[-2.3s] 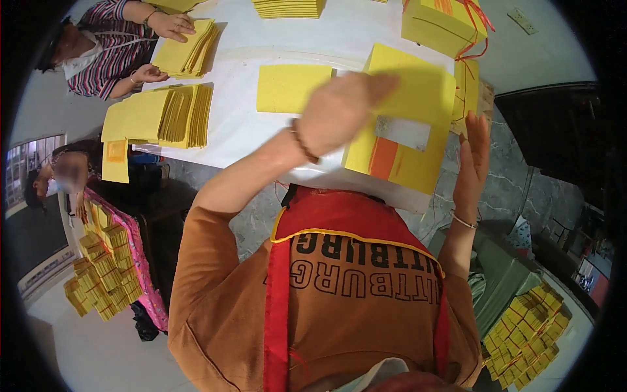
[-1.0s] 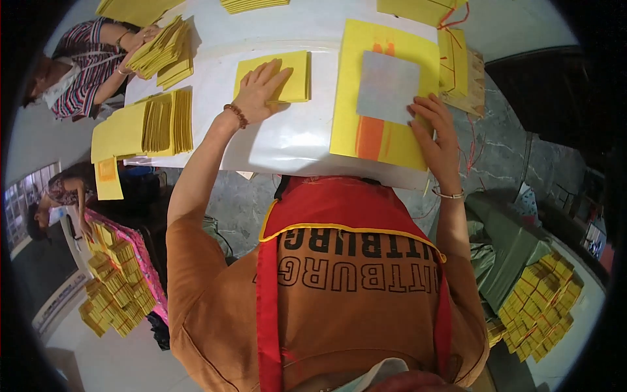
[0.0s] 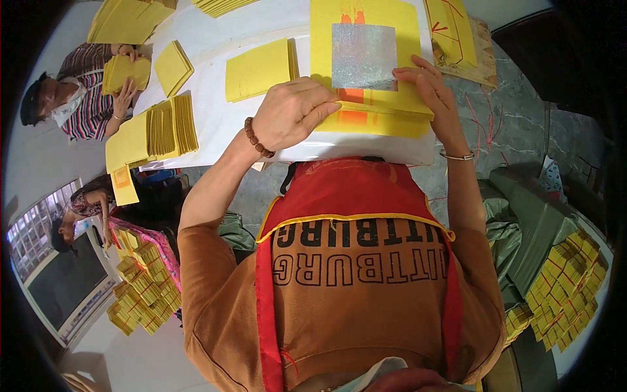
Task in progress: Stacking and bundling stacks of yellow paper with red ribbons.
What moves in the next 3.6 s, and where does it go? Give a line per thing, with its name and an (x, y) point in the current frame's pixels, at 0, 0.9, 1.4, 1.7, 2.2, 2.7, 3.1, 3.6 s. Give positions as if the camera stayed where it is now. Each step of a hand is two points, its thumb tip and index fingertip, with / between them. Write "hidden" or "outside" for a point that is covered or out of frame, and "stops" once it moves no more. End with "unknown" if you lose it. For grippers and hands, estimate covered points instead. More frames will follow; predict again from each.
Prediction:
yellow joss paper sheets with silver foil: (364, 59) (357, 50) (357, 42) (360, 41) (353, 67) (359, 55) stops
left hand: (333, 108)/(330, 102) (329, 99)/(332, 100) (329, 95)/(333, 100) (330, 111)/(340, 74) (326, 113)/(331, 97) (328, 86)/(312, 52) (325, 88)/(317, 57) (373, 101)/(380, 61)
right hand: (418, 80)/(399, 75) (436, 78)/(403, 77) (426, 93)/(404, 76) (409, 97)/(403, 87) (414, 118)/(411, 109) (410, 80)/(415, 58) (407, 77)/(411, 57) (403, 82)/(417, 54)

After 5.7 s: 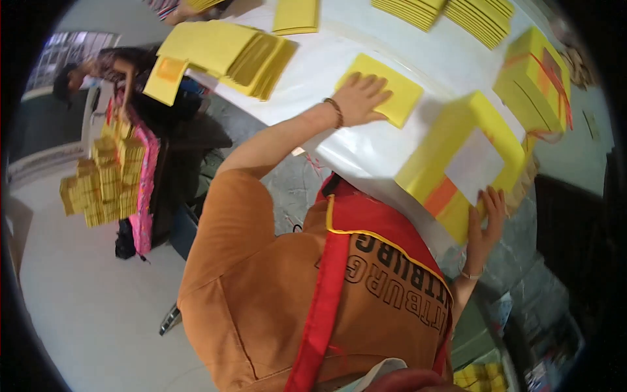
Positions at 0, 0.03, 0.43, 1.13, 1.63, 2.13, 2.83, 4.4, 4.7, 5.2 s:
left hand: (387, 122)/(395, 98) (387, 119)/(394, 94) (417, 196)/(442, 176) (432, 179)/(431, 175) (433, 177)/(433, 177) (426, 174)/(426, 177) (434, 178)/(428, 179) (427, 154)/(442, 116) (434, 154)/(441, 108) (427, 210)/(465, 186)
right hand: (474, 209)/(483, 194) (473, 208)/(482, 194) (467, 202)/(477, 189) (492, 206)/(478, 192) (492, 204)/(479, 192) (494, 206)/(478, 193) (497, 220)/(477, 195) (479, 200)/(491, 187) stops

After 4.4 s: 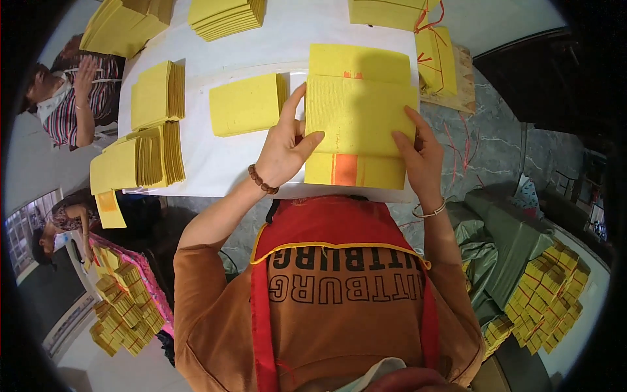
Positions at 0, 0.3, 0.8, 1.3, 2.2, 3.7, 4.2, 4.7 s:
yellow joss paper sheets with silver foil: (360, 116) (359, 115) (358, 117) (355, 118) (234, 119) (245, 112) stops
left hand: (315, 134)/(304, 93) (319, 130)/(299, 86) (352, 181)/(370, 135) (358, 156)/(370, 123) (246, 116)/(250, 99) (263, 128)/(255, 101) (324, 172)/(335, 154) (324, 155)/(323, 149)
right hand: (398, 134)/(404, 112) (395, 130)/(402, 109) (396, 132)/(403, 111) (375, 150)/(382, 114) (457, 129)/(437, 109) (408, 141)/(410, 125) (383, 142)/(383, 132) (407, 130)/(388, 130)

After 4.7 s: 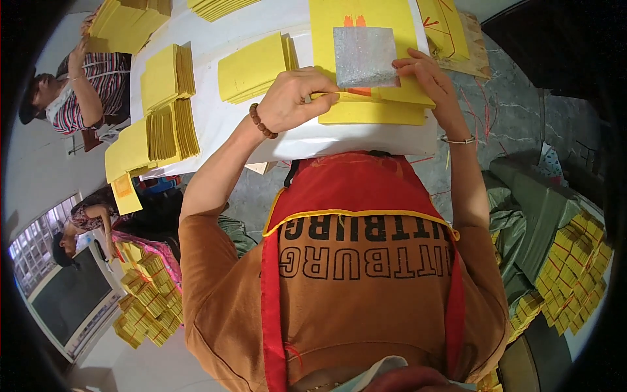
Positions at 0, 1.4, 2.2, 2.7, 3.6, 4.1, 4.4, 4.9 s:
yellow joss paper sheets with silver foil: (365, 58) (366, 56) (366, 57) (366, 54) (364, 82) (361, 58) stops
left hand: (335, 97)/(334, 93) (330, 94)/(335, 95) (338, 133)/(363, 103) (337, 109)/(345, 94) (332, 116)/(342, 97) (326, 77)/(301, 43) (324, 70)/(303, 40) (363, 85)/(363, 49)
right hand: (418, 68)/(400, 72) (408, 98)/(400, 76) (413, 85)/(403, 76) (416, 87)/(404, 75) (402, 121)/(397, 102) (398, 68)/(404, 42) stops

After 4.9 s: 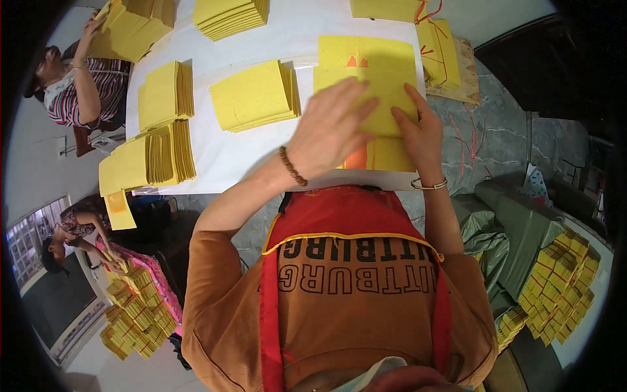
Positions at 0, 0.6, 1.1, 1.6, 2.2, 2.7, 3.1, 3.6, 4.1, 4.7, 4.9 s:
yellow joss paper sheets with silver foil: (364, 102) (365, 106) (364, 104) (251, 81) (260, 99) (256, 94) stops
yellow joss paper sheets with silver foil: hidden hidden hidden (366, 100) (366, 100) (366, 100) (366, 100) (365, 100) (365, 98) (372, 117) (367, 131)
left hand: (363, 131)/(367, 97) (367, 153)/(372, 114) (360, 134)/(381, 113) (244, 103)/(253, 79) (275, 124)/(266, 99) (284, 115)/(284, 95) (336, 162)/(346, 143) (334, 148)/(335, 144) (328, 132)/(328, 134) (313, 132)/(343, 125) (324, 153)/(337, 141)
right hand: (395, 109)/(405, 87) (373, 149)/(383, 113) (385, 153)/(377, 128) (438, 130)/(433, 115) (423, 127)/(418, 118) (397, 132)/(398, 118) (403, 129)/(398, 121) (411, 122)/(401, 117) (401, 140)/(398, 120) (413, 147)/(412, 134) (409, 158)/(406, 146)

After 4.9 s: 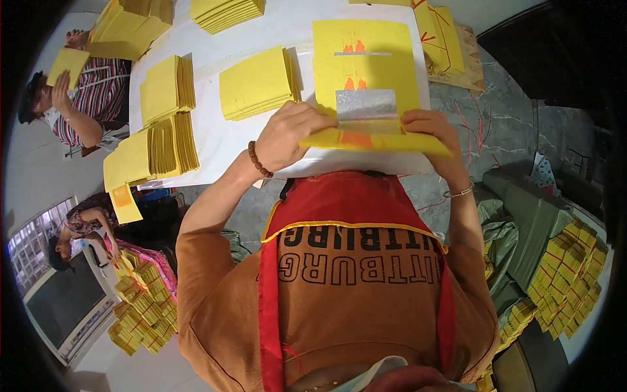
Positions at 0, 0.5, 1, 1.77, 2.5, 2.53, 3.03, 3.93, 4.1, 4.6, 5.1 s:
yellow joss paper sheets with silver foil: (366, 110) (369, 90) (367, 89) (368, 89) (260, 85) (260, 85) (254, 82) stops
yellow joss paper sheets with silver foil: hidden hidden hidden hidden (369, 83) (369, 83) (369, 83) (365, 82) (365, 82) (366, 80) (367, 113)
left hand: (324, 134)/(338, 122) (332, 103)/(322, 79) (369, 132)/(378, 91) (374, 121)/(390, 93) (263, 106)/(272, 82) (265, 107)/(272, 83) (267, 112)/(275, 76) (341, 127)/(341, 124) (339, 125)/(340, 124) (339, 126)/(342, 117) (310, 127)/(338, 122)
right hand: (412, 138)/(408, 126) (407, 103)/(411, 84) (406, 103)/(410, 84) (447, 117)/(425, 97) (437, 110)/(430, 97) (434, 110)/(428, 98) (403, 121)/(403, 109) (418, 106)/(401, 108) (422, 105)/(402, 108) (404, 118)/(402, 105) (397, 139)/(394, 127)

